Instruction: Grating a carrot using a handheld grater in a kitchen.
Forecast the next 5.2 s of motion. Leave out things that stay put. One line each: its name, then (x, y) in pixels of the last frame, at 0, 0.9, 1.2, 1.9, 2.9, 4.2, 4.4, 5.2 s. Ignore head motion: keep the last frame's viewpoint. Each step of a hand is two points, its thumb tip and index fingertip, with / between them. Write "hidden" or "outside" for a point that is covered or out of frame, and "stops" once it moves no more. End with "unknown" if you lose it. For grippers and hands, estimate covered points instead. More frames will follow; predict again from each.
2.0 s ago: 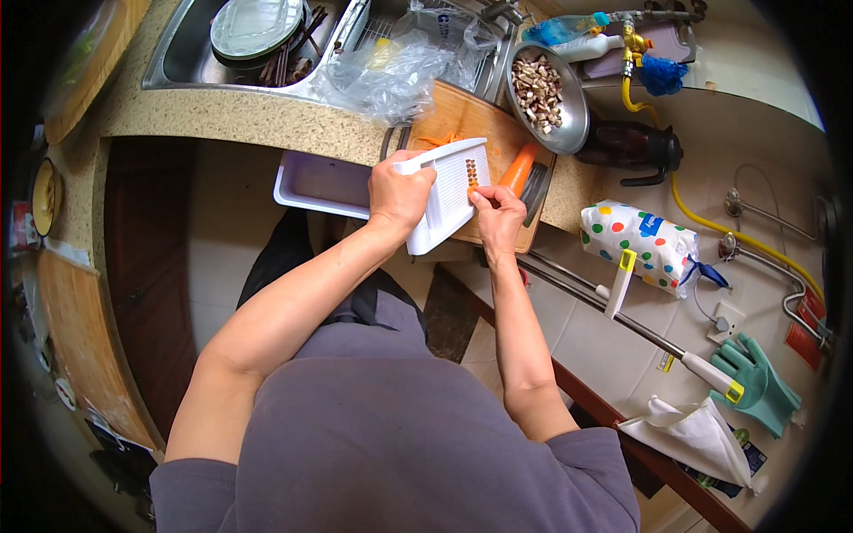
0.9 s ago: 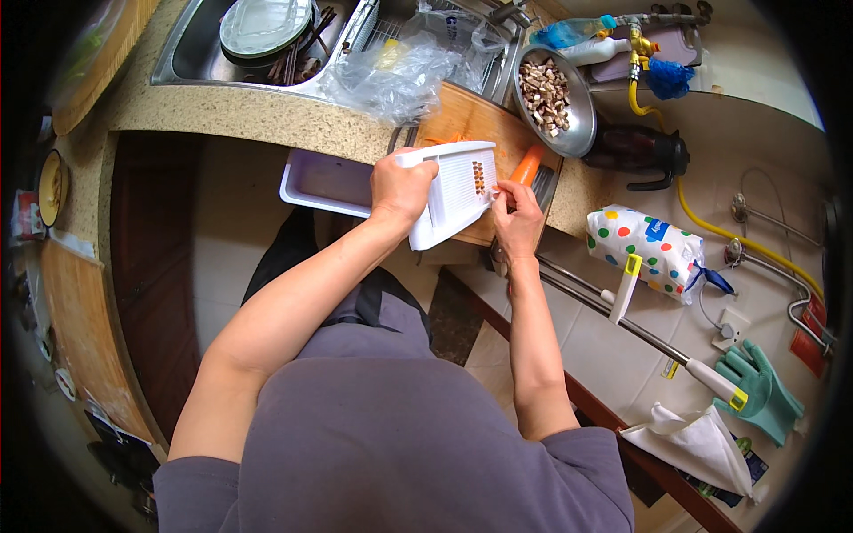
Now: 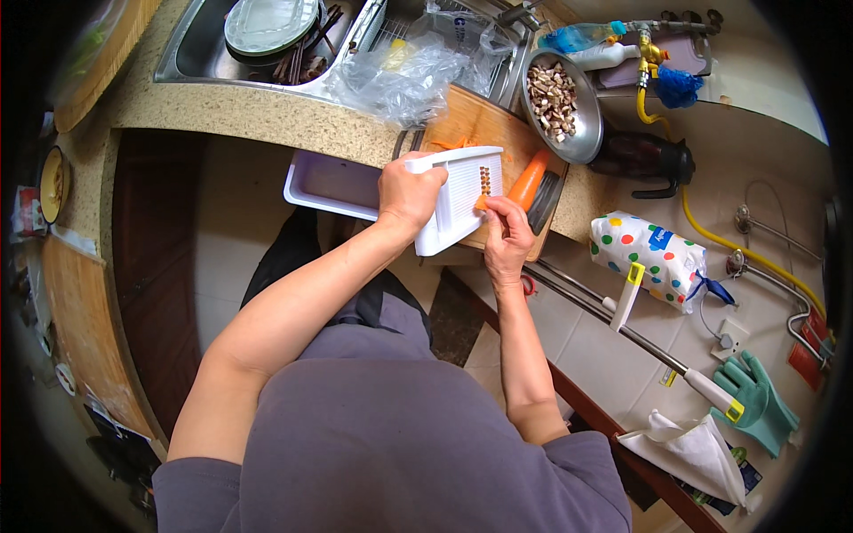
white plastic grater: (458, 196) (455, 195) (456, 196) hidden (454, 195) (458, 198) (452, 194) (524, 210)
large peeled carrot: (529, 179) (529, 179) (529, 179) (529, 179) (529, 179) (529, 179) (529, 179) (545, 219)
small carrot stub: (481, 203) (482, 197) (491, 194) (492, 185) (488, 189) hidden hidden hidden
right hand: (488, 210)/(489, 203) (491, 201)/(491, 196) (499, 197)/(499, 192) (504, 188)/(503, 183) (496, 192)/(498, 187) (533, 176)/(534, 176) (527, 196)/(534, 198) (546, 234)/(549, 216)

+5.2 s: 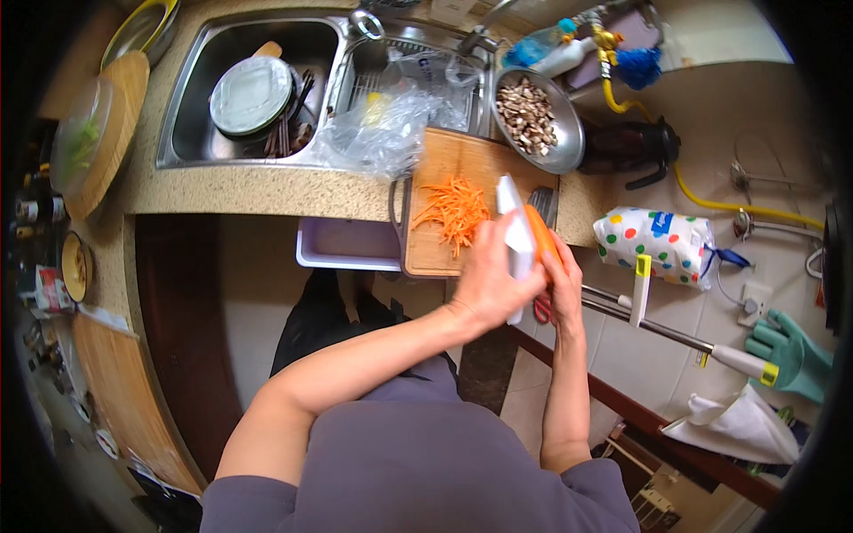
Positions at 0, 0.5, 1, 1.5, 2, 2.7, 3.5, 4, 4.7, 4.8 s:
white plastic grater: (516, 233) (486, 237) (474, 233) (465, 230) (471, 232) (469, 227) (470, 218) (468, 214) (459, 220) (463, 223)
large peeled carrot: (541, 236) (514, 260) (508, 223) (491, 243) (496, 218) (506, 220) (498, 193) (519, 200) (487, 230) (483, 225)
left hand: (529, 263)/(509, 213) (489, 266)/(466, 229) (462, 240)/(454, 234) (455, 234)/(445, 229) (454, 236)/(447, 231) (454, 229)/(446, 225) (456, 218)/(448, 213) (447, 213)/(438, 212) (448, 225)/(435, 219) (455, 229)/(444, 222)
right hand: (547, 250)/(548, 232) (520, 275)/(526, 255) (517, 231)/(520, 220) (508, 244)/(507, 231) (508, 217)/(510, 210) (523, 217)/(520, 216) (505, 189)/(504, 194) (533, 188)/(525, 191) (513, 218)/(505, 218) (504, 215)/(502, 217)

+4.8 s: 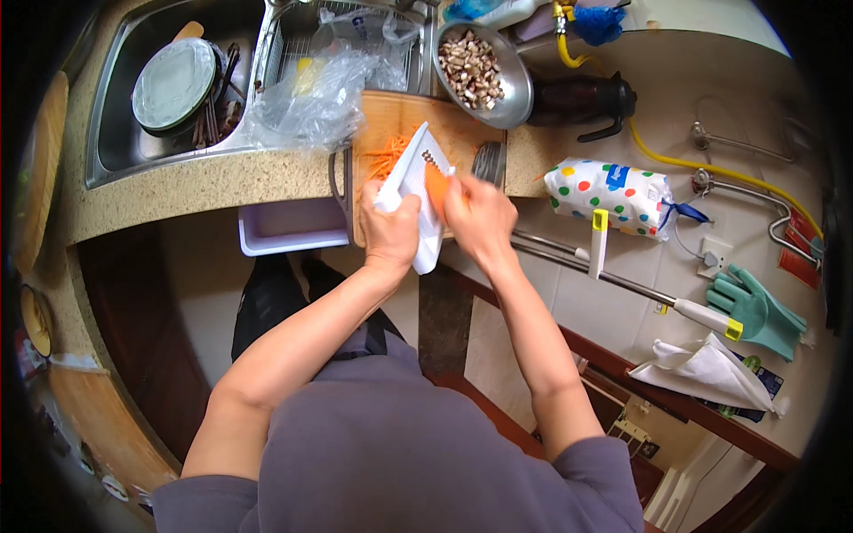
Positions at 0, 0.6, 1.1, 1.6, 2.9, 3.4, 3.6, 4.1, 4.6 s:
white plastic grater: (417, 191) (423, 198) (416, 196) (412, 194) (442, 214) (431, 205) (423, 194) (436, 198) (434, 193)
large peeled carrot: (439, 192) (446, 181) (437, 206) (453, 197) (467, 182) (460, 195) (455, 153) (467, 191) (503, 166)
left hand: (409, 197)/(396, 190) (408, 201)/(395, 194) (408, 199)/(395, 191) (402, 192)/(390, 186) (429, 211)/(423, 200) (422, 209)/(416, 195) (410, 206)/(406, 190) (431, 209)/(417, 191) (414, 207)/(407, 188)
right hand: (460, 179)/(457, 180) (460, 165)/(459, 176) (460, 188)/(460, 189) (472, 175)/(466, 180) (484, 171)/(484, 179) (478, 188)/(483, 193) (474, 142)/(480, 153) (484, 177)/(483, 187) (518, 157)/(514, 163)

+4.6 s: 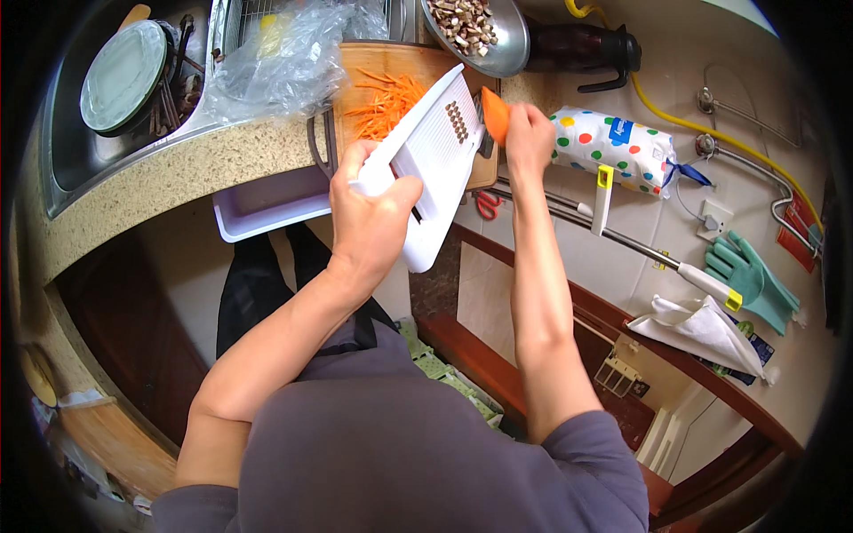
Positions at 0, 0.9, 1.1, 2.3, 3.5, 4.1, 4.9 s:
white plastic grater: (429, 160) (427, 154) (428, 155) (419, 140) (445, 92) (447, 111) (441, 112)
large peeled carrot: (494, 116) (455, 132) (470, 104) (444, 105) (481, 172) (478, 125) (432, 109)
left hand: (409, 179)/(397, 157) (432, 178)/(410, 153) (421, 181)/(404, 156) (422, 175)/(400, 146) (449, 48)/(433, 50) (453, 64)/(432, 61) (442, 88)/(435, 85)
right hand: (512, 107)/(506, 112) (472, 117)/(471, 127) (486, 89)/(484, 103) (468, 88)/(466, 97) (499, 156)/(493, 167) (488, 119)/(480, 127) (460, 90)/(448, 104)

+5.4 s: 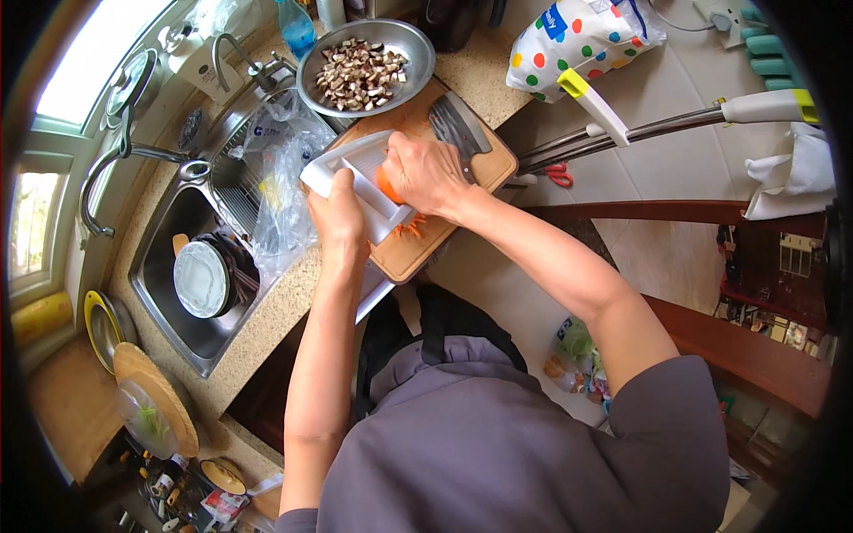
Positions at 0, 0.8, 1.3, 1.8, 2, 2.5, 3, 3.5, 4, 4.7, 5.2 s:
white plastic grater: (361, 181) (371, 179) (382, 180) (399, 197) (425, 216) (431, 209) (424, 192) (424, 207) (428, 208) stops
large peeled carrot: (388, 183) (401, 154) hidden hidden hidden (422, 194) (422, 194) (422, 194) (426, 170) (426, 166) (440, 149)
left hand: (342, 173)/(347, 168) (341, 170)/(346, 168) (349, 175)/(348, 174) (330, 175)/(366, 187) (388, 206)/(400, 206) (416, 208)/(416, 214) (408, 195)/(409, 202) (411, 209)/(411, 216) (415, 211)/(417, 218) stops
right hand: (393, 143)/(404, 150) (402, 125)/(409, 133) (401, 127)/(409, 134) (412, 129)/(421, 130) (406, 141)/(420, 139) (413, 184)/(429, 179) (387, 126)/(397, 131) (407, 162)/(419, 165) (415, 143)/(424, 147) (415, 139)/(422, 143) (421, 138)/(432, 136)

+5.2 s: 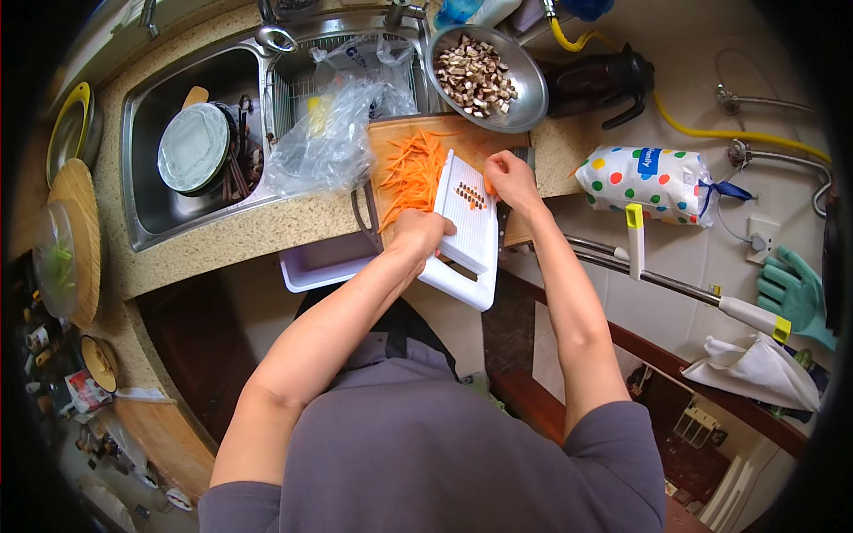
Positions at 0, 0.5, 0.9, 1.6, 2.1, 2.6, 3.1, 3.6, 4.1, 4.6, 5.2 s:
white plastic grater: (464, 231) (466, 228) (467, 237) (452, 235) (457, 236) (463, 237) (456, 235) (446, 236) stops
large peeled carrot: (489, 185) (487, 186) (486, 186) (469, 222) (471, 201) (483, 185) (480, 190) (470, 223) (461, 236) (464, 235) (464, 208)
right hand: (484, 166)/(489, 170) (496, 186)/(499, 186) (490, 168)/(495, 166) (477, 196)/(475, 178) (478, 180)/(474, 160) (486, 166)/(482, 148) (485, 170)/(481, 147) (471, 193)/(460, 169) (466, 200)/(454, 178) (463, 204)/(466, 179) (470, 174)/(478, 184)

